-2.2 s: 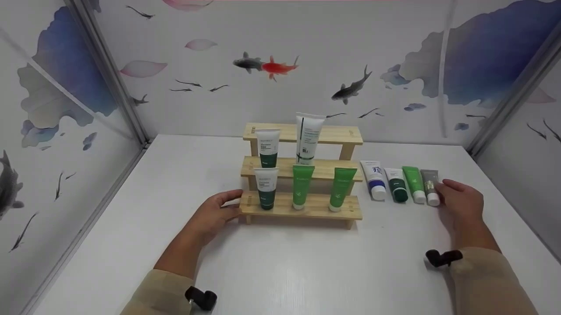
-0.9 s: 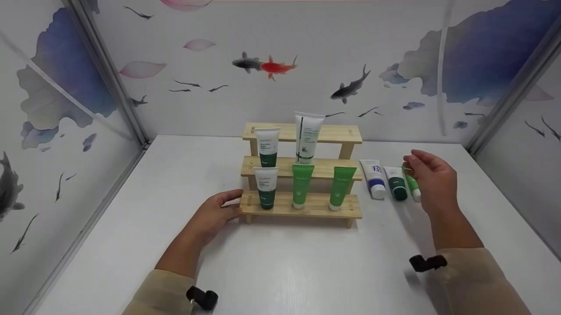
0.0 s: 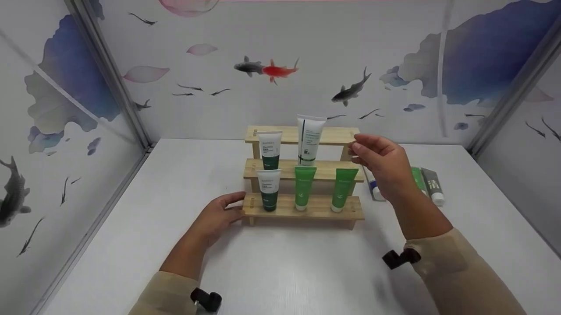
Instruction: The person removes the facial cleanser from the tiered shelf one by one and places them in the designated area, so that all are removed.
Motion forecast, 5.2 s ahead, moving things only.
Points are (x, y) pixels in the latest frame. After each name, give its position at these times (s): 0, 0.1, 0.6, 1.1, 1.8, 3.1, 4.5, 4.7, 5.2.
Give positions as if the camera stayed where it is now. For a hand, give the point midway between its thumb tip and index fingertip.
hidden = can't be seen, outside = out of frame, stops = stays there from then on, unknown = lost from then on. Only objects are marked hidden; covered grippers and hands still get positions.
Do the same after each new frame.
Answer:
large white tube with green cap: (309, 144) (309, 144) (309, 144) (309, 144) (311, 144) (384, 142) (460, 177) stops
right hand: (357, 143) (352, 141) (330, 138) (318, 142) (320, 140) (393, 134) (470, 166) (470, 166) unknown

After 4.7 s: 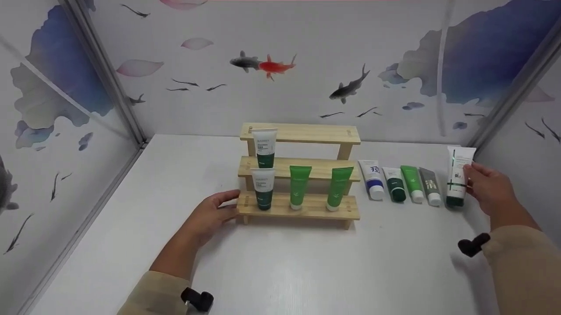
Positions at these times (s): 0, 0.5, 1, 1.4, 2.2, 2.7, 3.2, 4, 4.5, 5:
large white tube with green cap: (458, 177) (456, 180) (454, 183) stops

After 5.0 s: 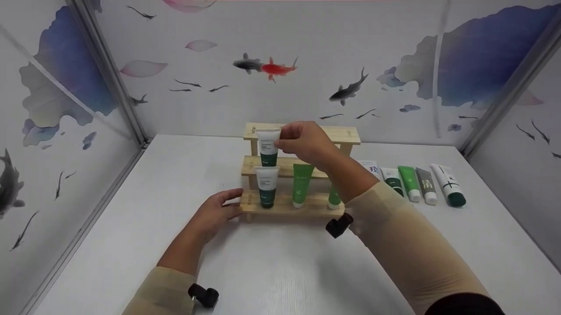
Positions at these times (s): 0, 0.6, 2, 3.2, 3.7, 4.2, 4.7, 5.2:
white and dark green tube: (268, 148) (289, 135) (378, 156) (385, 205) (384, 218) (386, 220) stops
right hand: (279, 142) (301, 127) (392, 144) (392, 188) (387, 201) (390, 204) (393, 204) (388, 185)

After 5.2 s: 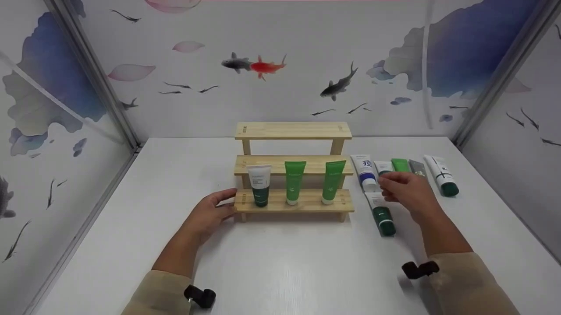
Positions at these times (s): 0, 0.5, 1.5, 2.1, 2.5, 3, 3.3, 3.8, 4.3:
bright green tube with white cap: (332, 182) (332, 182) (332, 183) (342, 181) (365, 179) (400, 182) (407, 184) (410, 200) (406, 210)
right hand: (381, 178) (354, 174) (337, 181) (347, 179) (369, 179) (405, 181) (411, 184) (411, 197) (407, 206)

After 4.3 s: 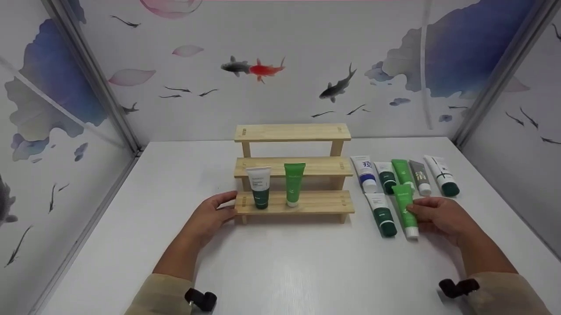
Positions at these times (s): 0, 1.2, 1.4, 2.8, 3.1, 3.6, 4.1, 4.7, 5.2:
bright green tube with white cap: (294, 185) (294, 185) (294, 185) (294, 185) (293, 184) (293, 184) (294, 185) (305, 179) (333, 176)
right hand: (408, 207) (412, 205) (409, 198) (311, 180) (303, 182) (300, 186) (301, 186) (311, 181) (339, 178)

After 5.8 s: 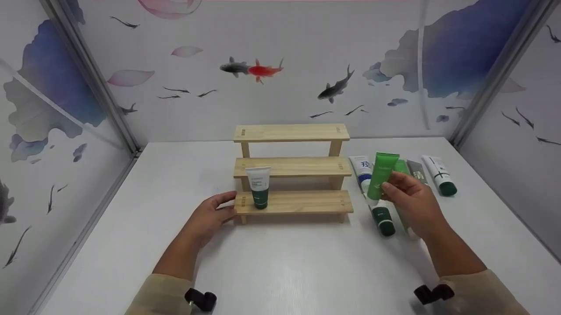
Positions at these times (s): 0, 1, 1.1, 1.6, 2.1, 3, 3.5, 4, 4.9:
bright green tube with white cap: (380, 179) (434, 198) (433, 203) (430, 211) (428, 216) stops
right hand: (386, 178) (436, 198) (435, 201) (432, 209) (432, 212) (437, 210) (435, 196) (381, 194) (300, 193)

